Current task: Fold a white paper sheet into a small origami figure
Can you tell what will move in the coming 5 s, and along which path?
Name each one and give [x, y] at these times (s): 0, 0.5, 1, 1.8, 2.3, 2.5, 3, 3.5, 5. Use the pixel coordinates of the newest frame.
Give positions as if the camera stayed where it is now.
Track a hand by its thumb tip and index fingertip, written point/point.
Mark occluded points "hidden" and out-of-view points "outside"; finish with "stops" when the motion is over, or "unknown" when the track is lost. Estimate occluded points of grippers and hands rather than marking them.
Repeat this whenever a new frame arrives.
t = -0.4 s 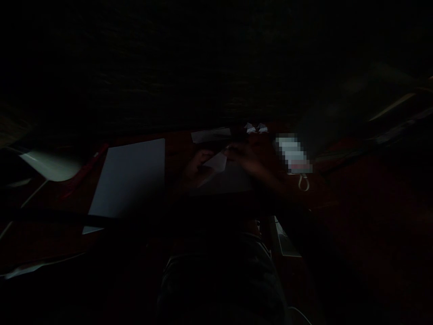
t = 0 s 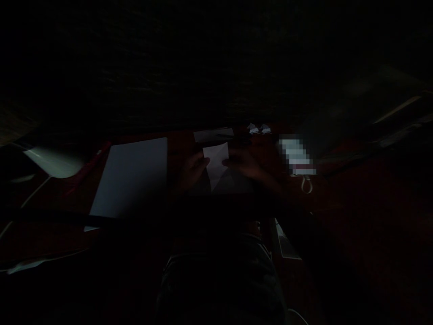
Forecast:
small creased white paper: [216, 163] [215, 165] [217, 171] [220, 173] [224, 172] [224, 172] [223, 171] [221, 170] [213, 156]
right hand: [220, 164]/[217, 162] [219, 160]/[217, 154] [219, 165]/[213, 164] [216, 163]/[222, 167] [218, 157]/[226, 163] [218, 157]/[226, 163] [219, 158]/[222, 161] [218, 165]/[220, 163] [219, 159]/[223, 157]

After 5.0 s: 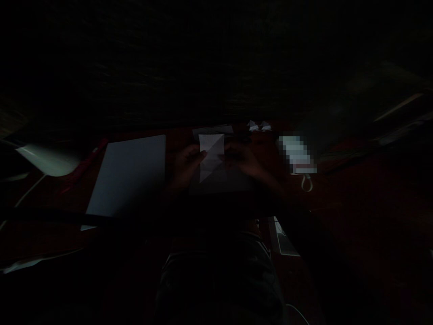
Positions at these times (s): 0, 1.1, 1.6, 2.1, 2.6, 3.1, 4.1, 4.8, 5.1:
small creased white paper: [212, 153] [216, 152] [216, 150] [215, 148] [216, 154] [216, 164] [215, 160] [215, 166] [212, 165]
left hand: [209, 152]/[205, 152] [207, 152]/[204, 151] [203, 151]/[206, 151] [211, 155]/[205, 146] [214, 156]/[210, 155] [206, 156]/[207, 157] [214, 157]/[212, 160] [218, 160]/[214, 162] [212, 158]/[207, 161]
right hand: [218, 157]/[222, 155] [222, 149]/[227, 154] [226, 150]/[222, 147] [220, 154]/[222, 139] [218, 155]/[219, 145] [223, 155]/[222, 154] [216, 158]/[217, 158] [214, 161]/[216, 161] [217, 157]/[219, 158]

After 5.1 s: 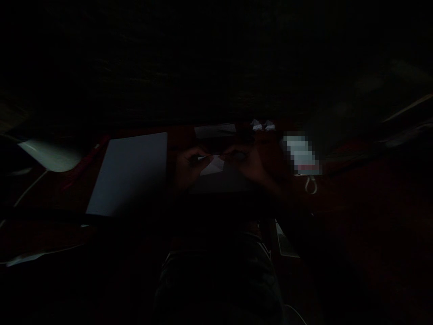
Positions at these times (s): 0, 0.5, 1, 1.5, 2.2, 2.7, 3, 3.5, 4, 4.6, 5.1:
small creased white paper: [214, 164] [213, 166] [216, 163] [218, 164] [219, 159] [221, 148] [216, 155] [219, 153] [219, 156] [218, 159] [217, 161]
left hand: [214, 157]/[208, 160] [219, 159]/[213, 161] [212, 153]/[206, 156] [211, 152]/[205, 157] [206, 148]/[203, 149] [212, 155]/[205, 144] [209, 155]/[204, 148] [205, 152]/[205, 154] [214, 164]/[211, 166] stops
right hand: [219, 156]/[221, 157] [218, 160]/[217, 161] [223, 154]/[224, 157] [223, 154]/[225, 156] [227, 149]/[226, 144] [225, 154]/[226, 139] [221, 156]/[223, 147] [220, 158]/[230, 159] [219, 161]/[227, 164] [223, 164]/[215, 162] [223, 165]/[217, 166]

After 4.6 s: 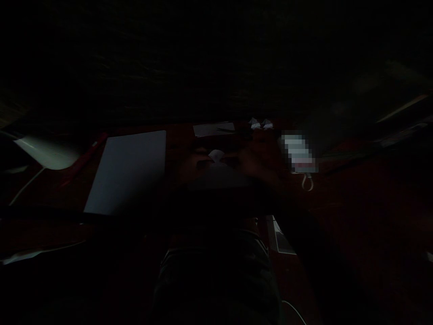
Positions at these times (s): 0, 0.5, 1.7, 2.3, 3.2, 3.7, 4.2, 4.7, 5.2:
small creased white paper: [216, 157] [216, 159] [216, 161] stops
right hand: [221, 162]/[214, 160] [222, 164]/[215, 164] [221, 164]/[218, 163] [222, 164]/[216, 159] [221, 166]/[218, 163] [225, 168]/[218, 165] [224, 167]/[218, 167] [221, 166]/[219, 168] [225, 166]/[223, 168]

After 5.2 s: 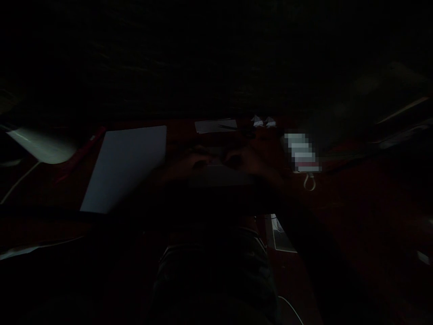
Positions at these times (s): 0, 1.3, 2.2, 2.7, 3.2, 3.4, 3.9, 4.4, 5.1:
small creased white paper: [217, 162] [219, 159] [216, 152] [219, 151] [224, 153] [224, 153] [217, 151] stops
left hand: [206, 165]/[213, 164] [215, 162]/[217, 160] [211, 152]/[207, 150] [208, 149]/[210, 141] [215, 153]/[214, 150] [220, 156]/[215, 154] [216, 157]/[212, 150] [213, 159]/[210, 158] [213, 161]/[211, 163]
right hand: [226, 164]/[224, 166] [226, 162]/[221, 161] [222, 159]/[221, 145] [222, 149]/[224, 145] [223, 151]/[226, 153] [221, 151]/[230, 154] [216, 158]/[216, 155] [220, 158]/[224, 161] [217, 160]/[222, 161]

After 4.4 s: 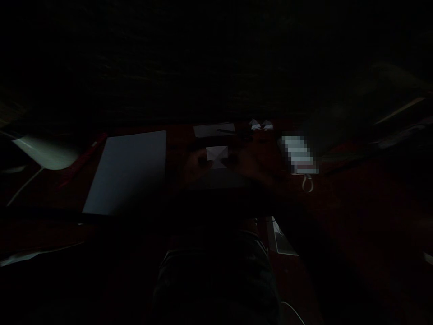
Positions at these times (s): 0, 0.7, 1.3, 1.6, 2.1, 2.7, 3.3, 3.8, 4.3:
left hand: [212, 162]/[209, 161] [212, 164]/[210, 166] [212, 166]/[214, 168] [213, 167]/[211, 168] [211, 167]/[212, 167] [211, 167]/[215, 167] [214, 166]/[217, 168] stops

